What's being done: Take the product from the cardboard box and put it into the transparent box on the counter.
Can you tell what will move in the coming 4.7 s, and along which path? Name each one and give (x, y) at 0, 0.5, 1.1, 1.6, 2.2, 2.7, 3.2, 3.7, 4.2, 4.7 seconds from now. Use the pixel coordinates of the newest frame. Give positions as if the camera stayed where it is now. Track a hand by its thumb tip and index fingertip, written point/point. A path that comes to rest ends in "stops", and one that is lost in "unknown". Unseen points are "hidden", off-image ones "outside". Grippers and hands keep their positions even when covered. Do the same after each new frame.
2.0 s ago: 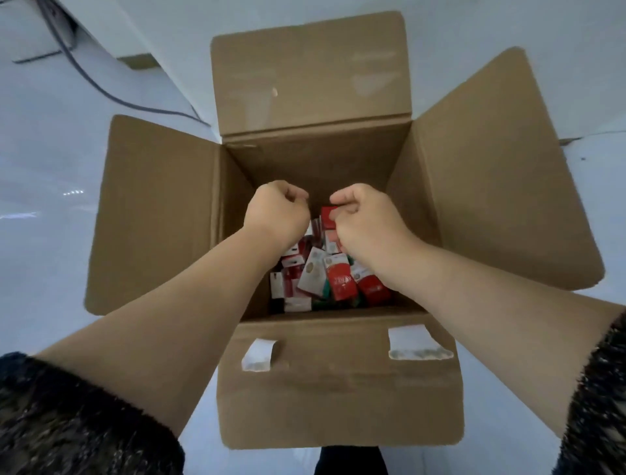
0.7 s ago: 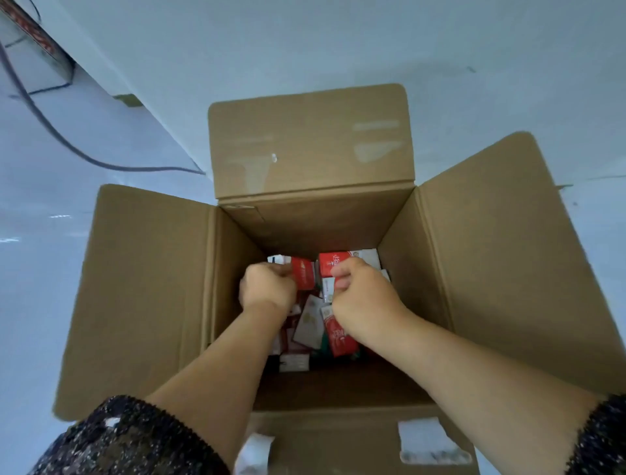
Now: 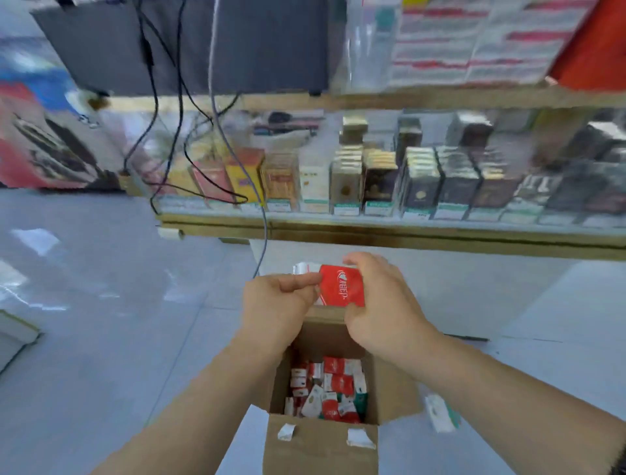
red and white tissue pack: (330, 284) hidden outside outside hidden hidden hidden hidden hidden hidden

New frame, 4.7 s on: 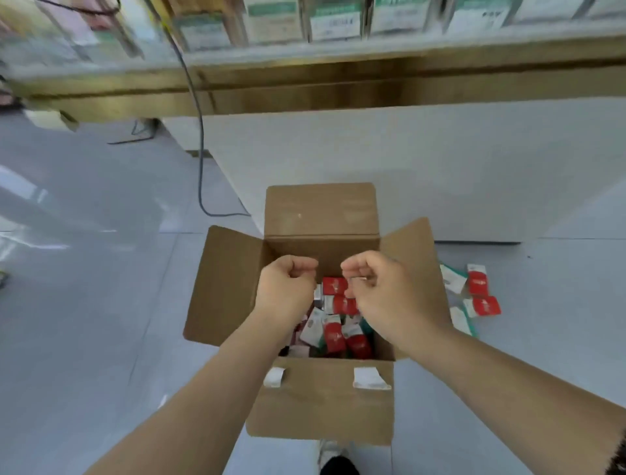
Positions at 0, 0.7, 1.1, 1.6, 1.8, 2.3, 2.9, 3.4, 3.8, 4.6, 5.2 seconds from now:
red and white tissue pack: (334, 334) (334, 334) (338, 336) (334, 320) (325, 287) (292, 185) hidden hidden hidden hidden hidden
left hand: (306, 270)/(317, 262) (335, 330)/(331, 315) (336, 337)/(334, 312) (333, 317)/(329, 298) (329, 288)/(320, 276) (298, 209)/(292, 188) unknown
right hand: (354, 277)/(335, 265) (347, 301)/(341, 286) (350, 302)/(344, 290) (349, 301)/(343, 288) (338, 284)/(331, 272) (317, 187)/(307, 130) unknown

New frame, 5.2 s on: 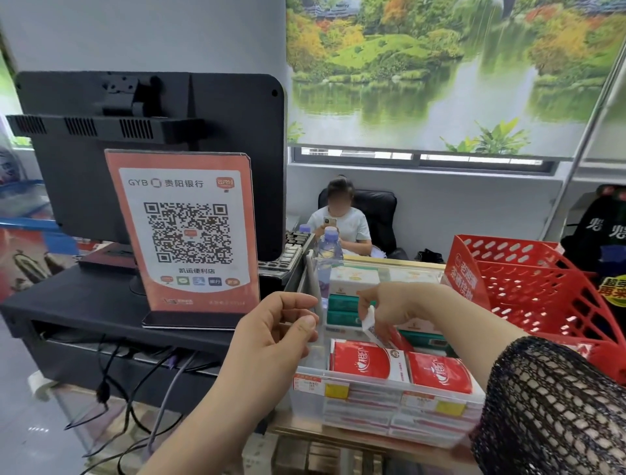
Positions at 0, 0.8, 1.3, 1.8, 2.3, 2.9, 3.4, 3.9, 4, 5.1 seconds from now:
left hand: (310, 316)/(320, 304) (321, 323)/(334, 310) (327, 319)/(337, 305) (325, 320)/(335, 306) (354, 290)/(366, 300) (346, 304)/(340, 322) (358, 328)/(351, 341) (362, 296)/(354, 306) (367, 293)/(365, 306) outside
right hand: (382, 337)/(358, 317) (396, 351)/(392, 345) (408, 346)/(411, 349) (417, 348)/(419, 354) (420, 350)/(429, 348) (404, 339)/(407, 349) (402, 347)/(410, 360) (403, 318)/(412, 339) (398, 295)/(404, 314) outside

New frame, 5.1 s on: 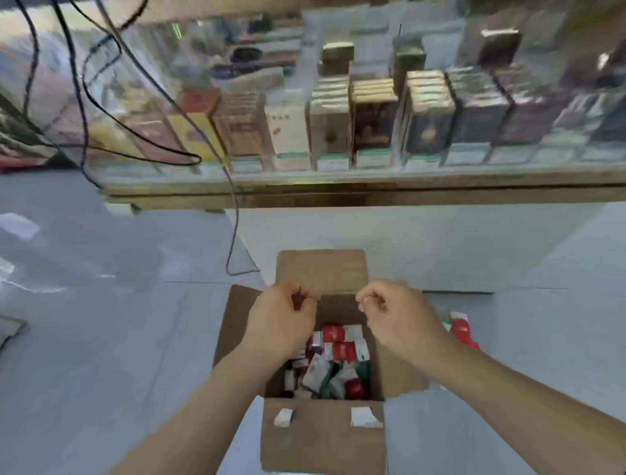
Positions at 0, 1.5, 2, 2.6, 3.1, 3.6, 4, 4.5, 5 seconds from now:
red and white tissue pack: (341, 333) (337, 331) (325, 315) outside hidden hidden outside hidden hidden
left hand: (310, 295)/(317, 302) (336, 330)/(337, 333) (320, 324)/(326, 317) outside unknown
right hand: (363, 295)/(349, 303) (337, 338)/(338, 327) (330, 325)/(323, 308) (385, 4)/outside unknown

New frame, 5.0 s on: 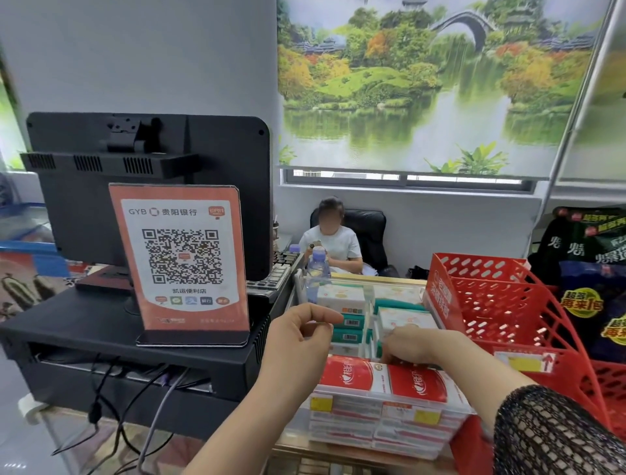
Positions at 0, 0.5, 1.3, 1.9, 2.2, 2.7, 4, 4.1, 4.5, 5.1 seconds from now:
left hand: (325, 321)/(343, 322) (313, 326)/(332, 326) outside outside outside outside outside outside outside outside
right hand: (382, 356)/(385, 361) (356, 303)/(345, 316) outside outside outside outside outside outside outside outside

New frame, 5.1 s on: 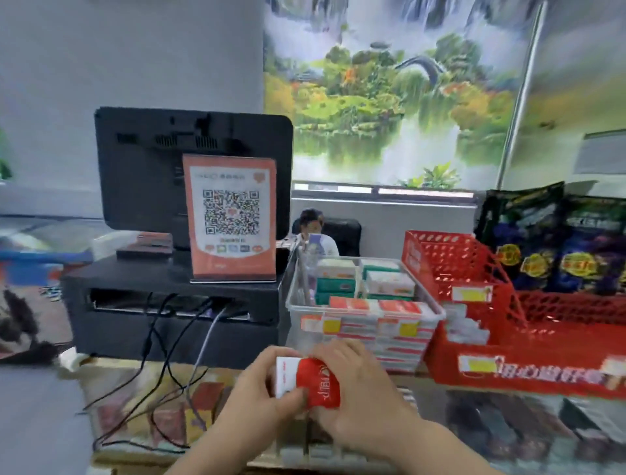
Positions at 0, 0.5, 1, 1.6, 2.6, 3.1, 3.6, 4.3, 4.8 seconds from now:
red and white tissue pack: (308, 382) (331, 223) (359, 256) (368, 269) hidden hidden hidden hidden hidden
left hand: (304, 399)/(303, 368) (349, 241)/(338, 211) (317, 241)/(323, 225) (309, 257)/(320, 242) (306, 271)/(316, 257) (261, 316)/(270, 303) outside outside outside
right hand: (309, 404)/(300, 351) (342, 256)/(314, 222) (352, 274)/(336, 253) (360, 296)/(344, 287) (329, 237)/(318, 236) (285, 289)/(282, 279) outside outside outside

